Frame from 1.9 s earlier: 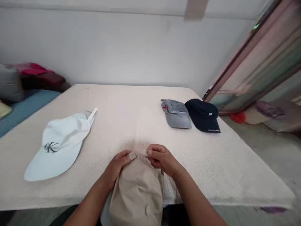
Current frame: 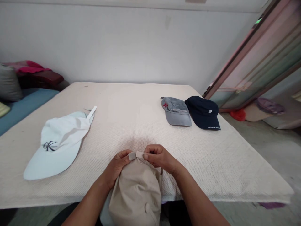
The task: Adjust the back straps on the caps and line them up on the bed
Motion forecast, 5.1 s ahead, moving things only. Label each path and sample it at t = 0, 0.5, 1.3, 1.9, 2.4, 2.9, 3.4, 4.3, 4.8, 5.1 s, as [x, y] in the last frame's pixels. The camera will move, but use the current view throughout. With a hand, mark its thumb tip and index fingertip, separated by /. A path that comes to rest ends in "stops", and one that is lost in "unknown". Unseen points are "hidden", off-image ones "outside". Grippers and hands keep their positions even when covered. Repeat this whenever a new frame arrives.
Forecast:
beige baseball cap: [135, 191] [135, 191] [136, 193] [136, 195] [135, 193] [136, 194] [137, 196] stops
left hand: [135, 156]/[134, 156] [135, 157]/[135, 157] [138, 160]/[139, 162] [137, 158]/[138, 164] [136, 159]/[138, 162] [135, 165]/[137, 161] [139, 164]/[137, 161] [139, 164]/[137, 166] [138, 166]/[139, 163] [137, 167]/[138, 163]
right hand: [143, 155]/[148, 160] [143, 158]/[149, 162] [140, 158]/[141, 158] [139, 158]/[138, 157] [146, 160]/[148, 162] [144, 156]/[148, 158] [143, 160]/[147, 162] [142, 163]/[145, 163] [143, 164]/[139, 158] [143, 163]/[144, 164]

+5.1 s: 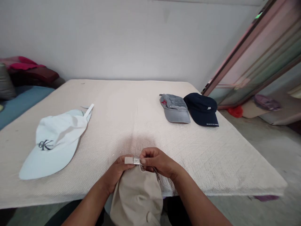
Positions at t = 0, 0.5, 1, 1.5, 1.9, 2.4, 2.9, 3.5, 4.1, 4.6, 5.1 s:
beige baseball cap: [137, 195] [136, 195] [136, 195] [137, 196] [138, 196] [138, 197] [138, 197] [143, 188] [136, 169] [125, 146] [146, 96]
left hand: [136, 164]/[137, 160] [136, 165]/[137, 160] [137, 167]/[141, 160] [137, 166]/[140, 161] [138, 167]/[142, 162] [139, 167]/[139, 164] [137, 162]/[138, 161] [134, 165]/[142, 159] [116, 143]/[122, 139] [99, 134]/[101, 125] [112, 134]/[118, 133]
right hand: [141, 161]/[143, 162] [142, 160]/[141, 158] [139, 162]/[138, 157] [143, 162]/[140, 156] [143, 162]/[141, 157] [138, 163]/[140, 160] [138, 161]/[138, 160] [145, 154]/[146, 153] [157, 135]/[153, 141] [148, 147]/[141, 139] [158, 106]/[158, 102]

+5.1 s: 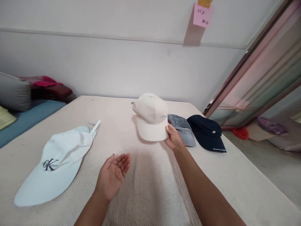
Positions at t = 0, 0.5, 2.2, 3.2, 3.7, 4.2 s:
beige baseball cap: [151, 117] [155, 124] stops
white CK logo cap: [59, 161] [59, 161] [107, 191] [146, 216] [148, 221] outside
left hand: [117, 156]/[124, 155] [115, 160]/[117, 159] unknown
right hand: [164, 129]/[164, 124] [162, 137]/[166, 135] [136, 179]/[131, 166] [160, 162]/[156, 163] [160, 166]/[160, 172] [157, 177]/[161, 183]

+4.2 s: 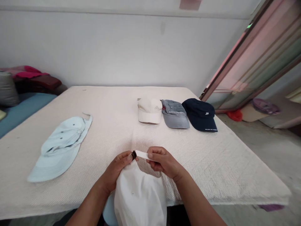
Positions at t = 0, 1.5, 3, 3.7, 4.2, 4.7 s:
white CK logo cap: [140, 194] [142, 200] [140, 200] [141, 204] [142, 206] [143, 202]
left hand: [133, 156]/[135, 159] [138, 163]/[139, 165] [135, 164]/[139, 162] [139, 171]/[141, 165] [141, 176]/[144, 167] [141, 162]/[141, 171]
right hand: [147, 155]/[151, 160] [149, 162]/[151, 167] [147, 162]/[151, 166] [146, 167]/[143, 162] [142, 169]/[141, 165] [145, 164]/[143, 161]

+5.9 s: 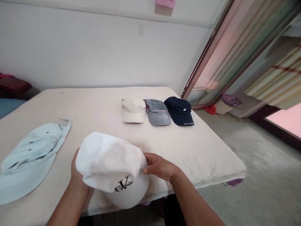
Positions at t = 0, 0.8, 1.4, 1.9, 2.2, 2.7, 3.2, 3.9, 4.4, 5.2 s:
white CK logo cap: [114, 168] [189, 147] stops
pale blue baseball cap: [31, 158] [31, 158] [31, 158] [31, 158] outside [36, 158] [89, 183] [98, 189] [89, 198] [102, 200]
left hand: [86, 149]/[93, 142] [134, 152]/[138, 150] [86, 160]/[83, 159] [16, 200]/[7, 207] [14, 197]/[16, 202] [50, 185]/[44, 201] [59, 174]/[87, 174] [88, 184]/[85, 184] unknown
right hand: [144, 172]/[136, 162] [218, 150]/[215, 147] [132, 154]/[128, 155] [96, 169]/[90, 174] [93, 170]/[89, 173] [96, 153]/[91, 159] [115, 160]/[108, 161] [127, 165]/[120, 157] [123, 171]/[116, 166] [136, 141]/[132, 142]

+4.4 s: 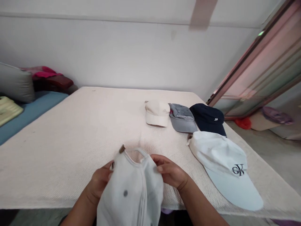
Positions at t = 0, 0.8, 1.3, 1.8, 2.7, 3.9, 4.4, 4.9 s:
pale blue baseball cap: [132, 190] [138, 195] [139, 200] [141, 203] [141, 204] [143, 209] [142, 211] [142, 213]
right hand: [157, 171]/[148, 165] [167, 144]/[163, 144] [158, 164]/[156, 164] [155, 165]/[152, 166] [153, 159]/[153, 163] [153, 170]/[156, 174] [152, 173]/[153, 175] [152, 177]/[144, 168]

